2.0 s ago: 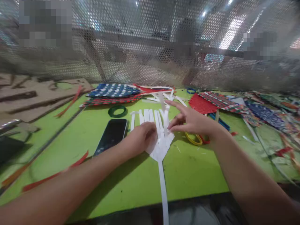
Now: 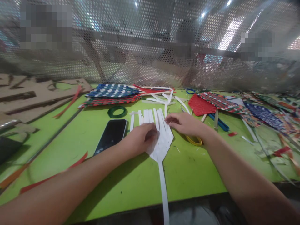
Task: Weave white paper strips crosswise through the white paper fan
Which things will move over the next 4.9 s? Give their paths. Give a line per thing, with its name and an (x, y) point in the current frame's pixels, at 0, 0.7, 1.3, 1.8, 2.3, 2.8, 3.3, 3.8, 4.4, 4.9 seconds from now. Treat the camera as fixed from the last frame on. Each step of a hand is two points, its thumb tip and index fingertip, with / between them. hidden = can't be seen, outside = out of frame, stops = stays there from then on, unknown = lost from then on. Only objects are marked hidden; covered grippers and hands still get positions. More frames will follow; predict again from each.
left hand: (153, 137)/(157, 134) (152, 137)/(158, 134) (148, 132)/(146, 125) (140, 129)/(144, 124) (135, 133)/(144, 128) (138, 134)/(143, 128) (139, 133)/(142, 128) (138, 133)/(141, 125) (139, 133)/(142, 126) (144, 141)/(144, 131)
right hand: (170, 125)/(165, 124) (169, 128)/(165, 125) (167, 129)/(167, 125) (171, 132)/(166, 125) (170, 132)/(167, 126) (170, 134)/(163, 122) (170, 134)/(164, 123) (170, 133)/(164, 126) (169, 131)/(163, 124) (168, 135)/(163, 131)

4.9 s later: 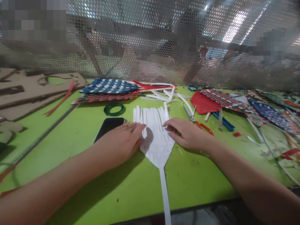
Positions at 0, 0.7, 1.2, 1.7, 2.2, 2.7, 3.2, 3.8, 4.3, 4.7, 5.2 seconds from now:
left hand: (144, 141)/(144, 131) (148, 157)/(146, 132) (148, 156)/(146, 135) (151, 148)/(146, 128) (150, 148)/(148, 129) stops
right hand: (169, 135)/(164, 131) (164, 154)/(163, 140) (165, 155)/(163, 141) (164, 152)/(165, 139) (166, 142)/(164, 123) (171, 126)/(166, 114) (171, 123)/(167, 107) (170, 122)/(167, 122) (171, 125)/(166, 118) (169, 124)/(166, 117) (168, 119)/(166, 114)

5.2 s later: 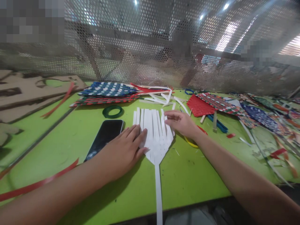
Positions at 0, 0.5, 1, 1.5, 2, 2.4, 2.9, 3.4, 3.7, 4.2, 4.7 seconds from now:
right hand: (165, 121)/(163, 116) (166, 122)/(164, 115) (169, 115)/(169, 112) (168, 122)/(165, 114) (164, 125)/(163, 120) (166, 122)/(166, 120) (166, 123)/(163, 119) (165, 124)/(163, 121) (164, 132)/(162, 116) (163, 134)/(164, 123) (164, 135)/(164, 130)

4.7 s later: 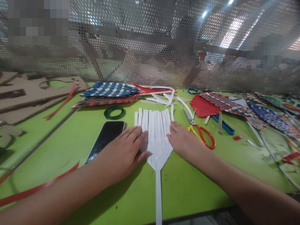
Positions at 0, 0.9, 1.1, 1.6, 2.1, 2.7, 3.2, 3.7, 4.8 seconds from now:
right hand: (167, 136)/(167, 131) (171, 134)/(166, 134) (170, 134)/(164, 134) (165, 136)/(163, 138) (164, 147)/(159, 143) (163, 147)/(157, 146) (163, 147)/(157, 145) stops

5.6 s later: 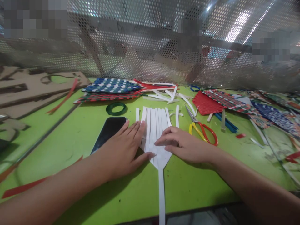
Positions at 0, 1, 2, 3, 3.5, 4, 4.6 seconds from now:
left hand: (154, 156)/(147, 125) (152, 157)/(145, 127) (140, 134)/(138, 122) (142, 136)/(131, 133) (143, 136)/(132, 133) (141, 130)/(132, 130) (142, 135)/(145, 129)
right hand: (166, 148)/(155, 145) (166, 148)/(158, 142) (166, 149)/(159, 141) (166, 151)/(168, 134) (169, 152)/(169, 139) (169, 152)/(163, 138) (168, 152)/(161, 137)

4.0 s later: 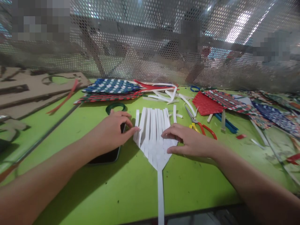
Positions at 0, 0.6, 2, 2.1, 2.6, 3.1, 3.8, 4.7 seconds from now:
left hand: (140, 130)/(131, 131) (142, 136)/(145, 129) (141, 137)/(151, 130) (141, 137)/(151, 130) (141, 137)/(151, 130) (141, 137)/(151, 130) (140, 136)/(150, 130) (139, 126)/(142, 121)
right hand: (168, 153)/(163, 138) (168, 153)/(160, 138) (173, 131)/(168, 122) (173, 129)/(168, 122) (174, 126)/(169, 118) (174, 127)/(167, 117) (173, 127)/(168, 118) (177, 120)/(169, 113)

